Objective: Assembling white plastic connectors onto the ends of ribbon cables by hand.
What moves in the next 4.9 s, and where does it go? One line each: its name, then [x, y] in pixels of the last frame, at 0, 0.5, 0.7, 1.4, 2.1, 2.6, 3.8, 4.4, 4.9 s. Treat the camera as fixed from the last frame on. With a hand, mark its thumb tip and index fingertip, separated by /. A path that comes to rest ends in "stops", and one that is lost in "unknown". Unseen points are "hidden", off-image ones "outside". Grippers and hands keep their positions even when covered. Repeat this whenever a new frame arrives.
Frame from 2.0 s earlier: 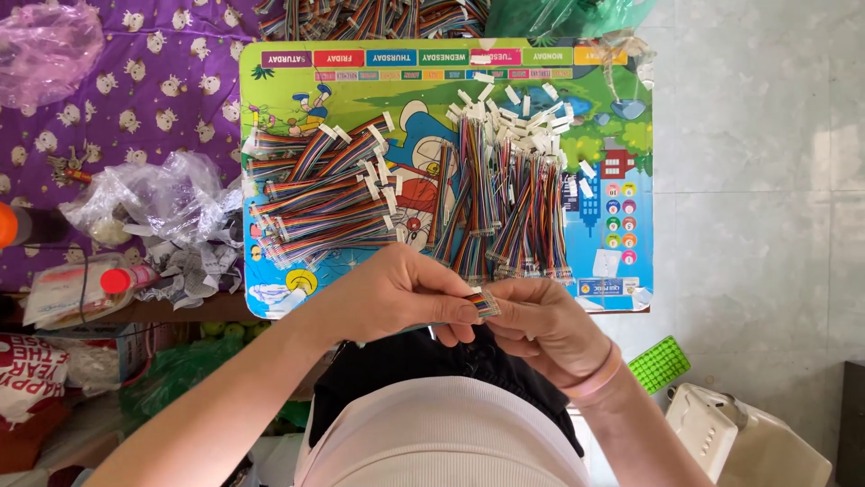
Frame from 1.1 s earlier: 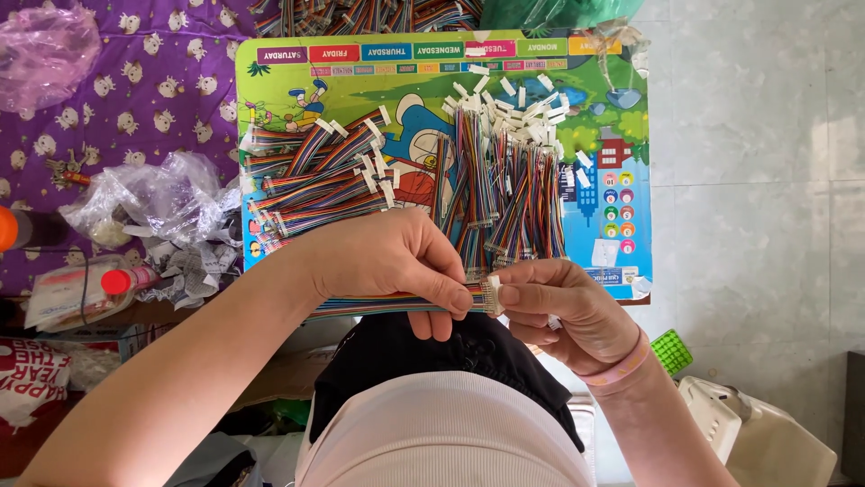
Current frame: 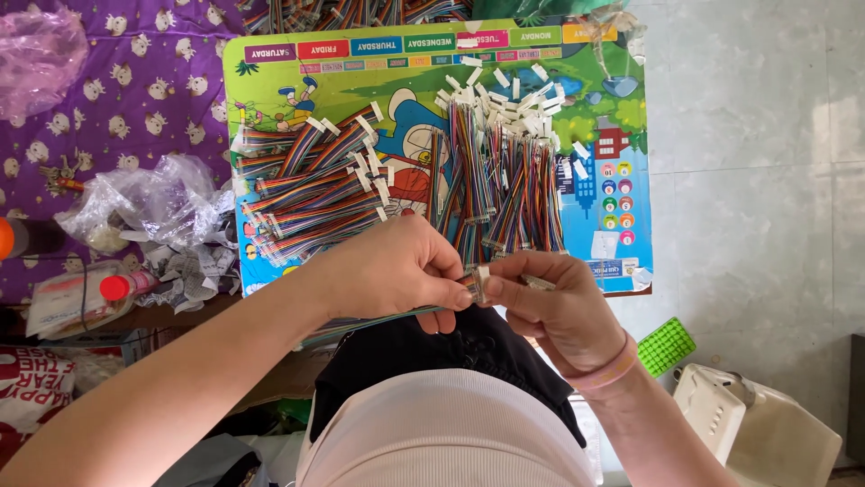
multicolored ribbon cable: [395, 313] [401, 305] [398, 303] [399, 275] [394, 270] [394, 258] hidden hidden hidden
multicolored ribbon cable: hidden hidden hidden hidden hidden hidden [468, 185] [458, 188] [444, 239]
white plastic connector: [482, 283] [475, 291] [475, 285] [477, 264] [475, 261] [485, 257] hidden hidden hidden
handful of white plastic connectors: [538, 283] [529, 290] [528, 285] [525, 271] [521, 267] [534, 297] hidden hidden hidden
left hand: [464, 299]/[464, 314] [451, 294]/[445, 323] [457, 289]/[446, 319] [459, 269]/[451, 290] [465, 258]/[452, 273] [467, 262]/[467, 263] [472, 231]/[459, 242] [488, 223]/[495, 214] [470, 173]/[480, 185]
right hand: [486, 287]/[478, 277] [475, 294]/[472, 286] [473, 291]/[472, 283] [477, 272]/[473, 265] [472, 265]/[471, 259] [491, 261]/[481, 259] [498, 226]/[486, 235] [473, 256]/[474, 261] [507, 240]/[487, 241]

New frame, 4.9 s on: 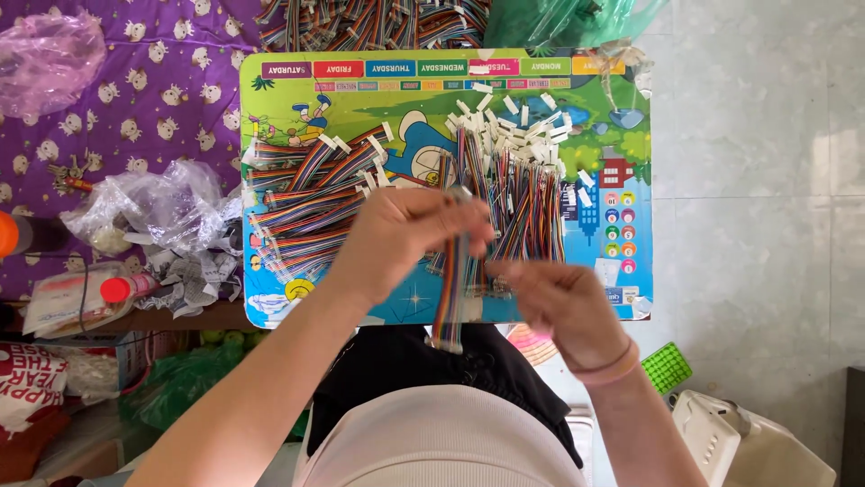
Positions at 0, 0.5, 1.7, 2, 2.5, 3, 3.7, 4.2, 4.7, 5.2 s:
multicolored ribbon cable: [453, 271] [454, 307] [437, 314] [434, 312] [434, 313] [431, 317] [422, 332] [406, 335] [388, 333] [385, 333]
handful of white plastic connectors: hidden [503, 286] hidden hidden hidden hidden [507, 298] [507, 306] [530, 336] [528, 344]
left hand: [482, 208]/[490, 220] [502, 273]/[490, 288] [485, 285]/[480, 289] [483, 287]/[481, 288] [484, 281]/[482, 285] [481, 281]/[475, 292] [480, 315]/[482, 322] [469, 325]/[470, 335] [457, 332]/[455, 339] [457, 335]/[457, 340]
right hand: [513, 270]/[493, 270] [490, 230]/[477, 231] [491, 241]/[483, 267] [497, 238]/[477, 265] [496, 238]/[477, 263] [484, 245]/[473, 248] [492, 280]/[461, 242] [477, 313]/[468, 286] [488, 319]/[470, 302] [488, 325]/[471, 303]

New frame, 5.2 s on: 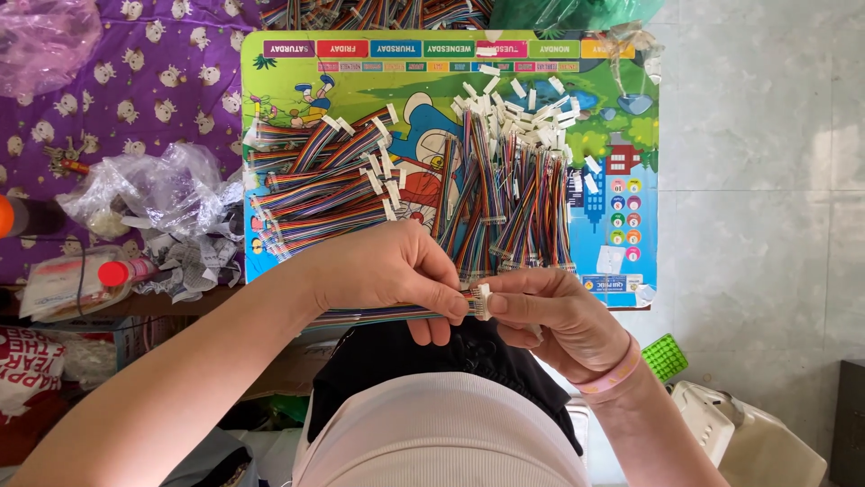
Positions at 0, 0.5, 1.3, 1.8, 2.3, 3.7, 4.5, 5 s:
multicolored ribbon cable: [392, 313] [393, 313] [402, 297] [403, 293] [405, 272] hidden hidden hidden
multicolored ribbon cable: hidden hidden hidden hidden hidden [496, 166] [466, 195] [446, 234]
white plastic connector: [484, 299] [483, 302] [485, 288] [485, 283] [489, 266] hidden hidden hidden
handful of white plastic connectors: [536, 326] [534, 334] [533, 291] [531, 286] [530, 275] [527, 296] hidden hidden
left hand: [466, 314]/[465, 320] [465, 320]/[467, 322] [462, 301]/[459, 325] [462, 288]/[457, 313] [467, 276]/[446, 295] [486, 228]/[490, 222] [490, 228]/[502, 222] [442, 158]/[461, 156]
right hand: [495, 306]/[478, 284] [492, 309]/[478, 288] [488, 294]/[483, 281] [484, 289]/[481, 281] [486, 271]/[483, 263] [497, 255]/[484, 259] [475, 288]/[478, 302] [463, 317]/[452, 331]

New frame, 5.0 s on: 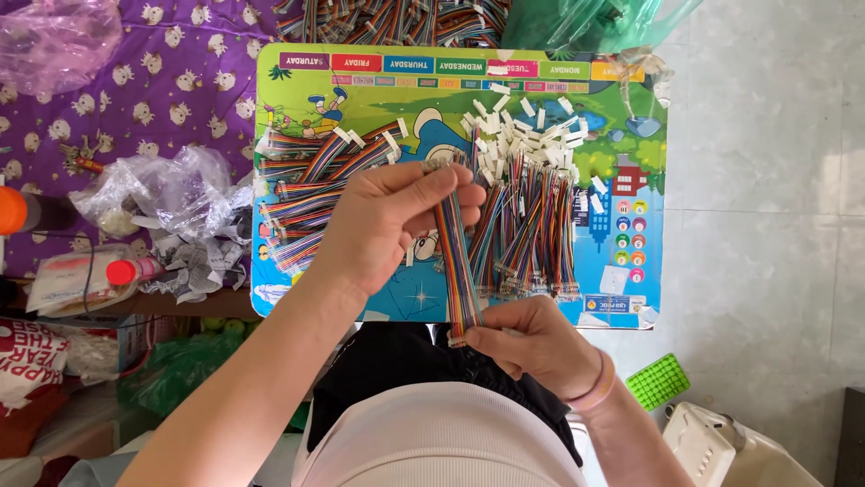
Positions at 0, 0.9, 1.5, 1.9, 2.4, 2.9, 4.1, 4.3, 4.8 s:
multicolored ribbon cable: [453, 253] [451, 314] [441, 317] [441, 323] [435, 311] [435, 314] [413, 311] [413, 309] [407, 305]
left hand: [452, 181]/[470, 178] [505, 280]/[496, 300] [493, 280]/[494, 296] [499, 292]/[493, 313] [489, 269]/[496, 278] [483, 281]/[489, 284] [470, 294]/[471, 301] stops
right hand: [466, 334]/[455, 349] [511, 247]/[486, 253] [507, 254]/[494, 253] [505, 263]/[493, 262] [506, 252]/[488, 253] [499, 251]/[481, 258] [493, 276]/[475, 249] [495, 284]/[475, 253] [489, 297]/[473, 265]

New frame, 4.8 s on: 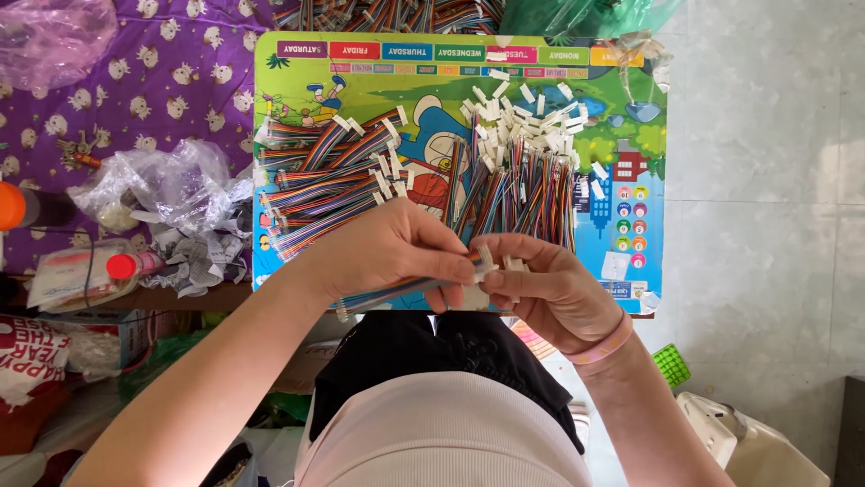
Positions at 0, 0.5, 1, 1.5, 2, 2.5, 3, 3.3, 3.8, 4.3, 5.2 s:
multicolored ribbon cable: [409, 285] [410, 285] [404, 267] [400, 235] [398, 245] [398, 248] [398, 253] [399, 255] [405, 262] [400, 253] [401, 227]
white plastic connector: [485, 260] [488, 262] [497, 251] [493, 213] [492, 227] [489, 231] [484, 235] [485, 238] [487, 237] [482, 236] [486, 222]
handful of white plastic connectors: [514, 271] [529, 290] [537, 278] [536, 242] [536, 254] [536, 261] hidden hidden hidden hidden hidden
left hand: [475, 277]/[474, 284] [487, 286]/[480, 294] [475, 266]/[474, 272] [473, 225]/[477, 232] [472, 244]/[469, 248] [469, 244]/[468, 252] [464, 248]/[462, 257] [466, 247]/[465, 264] [470, 245]/[474, 268] [469, 242]/[464, 272] [459, 233]/[452, 225]
right hand: [491, 278]/[475, 248] [498, 271]/[484, 257] [511, 258]/[490, 242] [504, 215]/[486, 202] [504, 233]/[486, 216] [500, 238]/[486, 220] [486, 242]/[481, 231] [479, 244]/[476, 239] [488, 242]/[485, 235] [478, 243]/[478, 239] [486, 228]/[478, 223]

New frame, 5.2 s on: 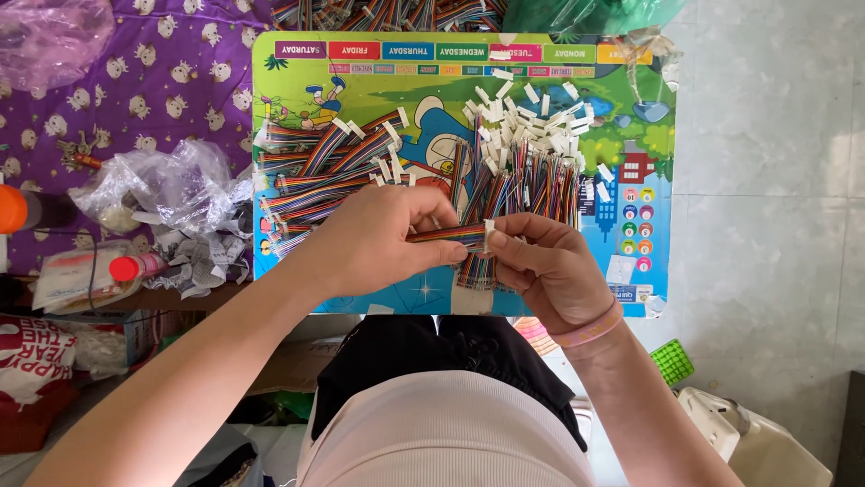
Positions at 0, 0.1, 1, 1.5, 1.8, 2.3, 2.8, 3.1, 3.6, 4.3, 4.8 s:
multicolored ribbon cable: [403, 241] [403, 243] [412, 243] [411, 249] [412, 251] [412, 252] [412, 251] [408, 252] [346, 194] [338, 187] [338, 187]
multicolored ribbon cable: hidden hidden hidden hidden hidden hidden hidden hidden hidden [482, 206] [520, 193]
white plastic connector: [489, 234] [487, 233] [497, 234] [499, 241] [498, 242] [500, 243] [499, 241] [498, 243] [405, 176] stops
handful of white plastic connectors: hidden hidden [535, 268] [540, 275] [540, 276] [542, 277] [541, 277] [549, 266] [561, 252] hidden hidden
left hand: [462, 249]/[454, 239] [460, 250]/[454, 260] [463, 242]/[463, 236] [475, 253]/[463, 242] [470, 254]/[464, 245] [472, 256]/[463, 246] [471, 249]/[462, 250] [472, 251]/[461, 251] [381, 196]/[382, 174] [487, 227]/[475, 239] [516, 260]/[512, 250]
right hand: [490, 241]/[482, 234] [486, 240]/[481, 232] [501, 234]/[492, 230] [505, 241]/[492, 231] [504, 244]/[492, 235] [504, 244]/[494, 235] [504, 244]/[491, 234] [502, 245]/[492, 238] [564, 211]/[529, 219] [491, 258]/[478, 264] [511, 273]/[501, 278]

